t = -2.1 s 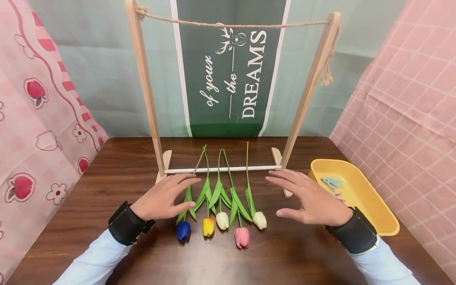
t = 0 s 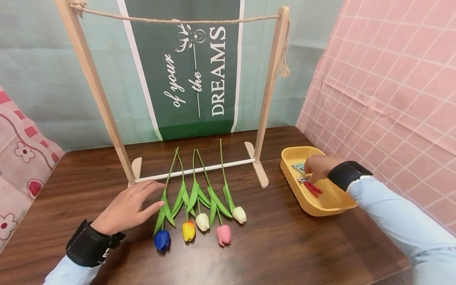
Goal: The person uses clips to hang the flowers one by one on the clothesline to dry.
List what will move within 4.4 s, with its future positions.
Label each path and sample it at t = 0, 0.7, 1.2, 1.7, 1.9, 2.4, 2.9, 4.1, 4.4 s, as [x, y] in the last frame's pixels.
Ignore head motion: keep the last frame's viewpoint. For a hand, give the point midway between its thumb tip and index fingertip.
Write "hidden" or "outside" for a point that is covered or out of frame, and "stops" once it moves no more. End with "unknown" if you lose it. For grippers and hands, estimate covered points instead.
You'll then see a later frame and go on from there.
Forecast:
gray clothespin: [303, 181] [303, 180] [304, 177] [299, 163] [293, 157] [262, 151] [241, 152] stops
left hand: [167, 196] [165, 196] [166, 196] [165, 196] [165, 196] [164, 193] [162, 188] [170, 185] [172, 186]
right hand: [315, 182] [316, 181] [317, 181] [309, 166] [302, 160] [272, 155] [252, 157] [248, 153] [247, 153]

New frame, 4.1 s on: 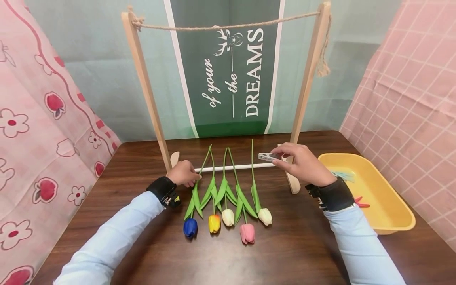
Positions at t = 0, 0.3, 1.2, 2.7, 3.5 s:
blue tulip: [195, 194] [194, 195] [183, 192] [173, 144] hidden
gray clothespin: [268, 157] [268, 157] [265, 157] [222, 75] hidden
left hand: [201, 181] [203, 182] [191, 173] [177, 123] unknown
right hand: [278, 159] [277, 159] [275, 160] [236, 72] unknown

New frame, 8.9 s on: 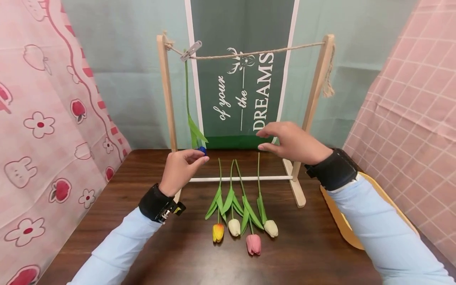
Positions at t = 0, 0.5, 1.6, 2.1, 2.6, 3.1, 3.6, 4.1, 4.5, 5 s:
red clothespin: [360, 216] [360, 216] [360, 216] [360, 216] [360, 216] [360, 216] [358, 215] [357, 214] [358, 207] [357, 190]
left hand: [210, 157] [213, 175] [217, 185] [218, 187] [218, 188] [216, 189] stops
right hand: [263, 144] [274, 161] [330, 177] [354, 183] [368, 199] [372, 213] [372, 219] [369, 215] [369, 211] [368, 199]

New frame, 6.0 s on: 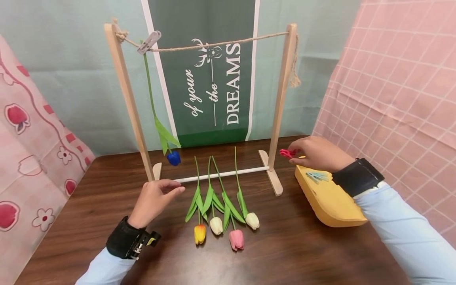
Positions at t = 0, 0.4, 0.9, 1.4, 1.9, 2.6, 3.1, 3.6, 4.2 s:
yellow-orange tulip: [198, 194] [198, 194] [198, 194] [198, 194] [198, 194] [195, 193] [194, 192] [194, 190] [195, 185]
red clothespin: [287, 154] [269, 151] [250, 153] [241, 156] [239, 157] [239, 158] [237, 160] [239, 154] [235, 146]
left hand: [186, 189] [186, 188] [190, 186] [194, 182] [198, 178] [202, 182] [201, 180] [201, 175] [203, 171]
right hand: [296, 160] [277, 157] [258, 158] [250, 160] [246, 160] [246, 162] [244, 163] [246, 156] [245, 148]

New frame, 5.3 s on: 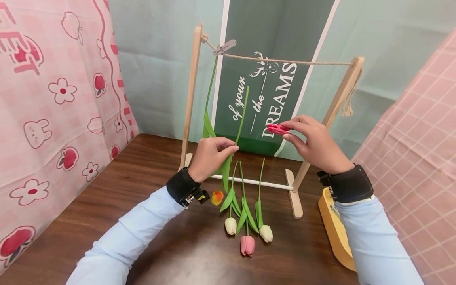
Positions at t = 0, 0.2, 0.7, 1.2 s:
yellow-orange tulip: [229, 157] [230, 149] [229, 130] [227, 122]
red clothespin: [278, 129] [278, 120] [277, 92] [274, 73]
left hand: [242, 147] [241, 141] [239, 123] [236, 116]
right hand: [288, 132] [290, 123] [289, 93] [287, 73]

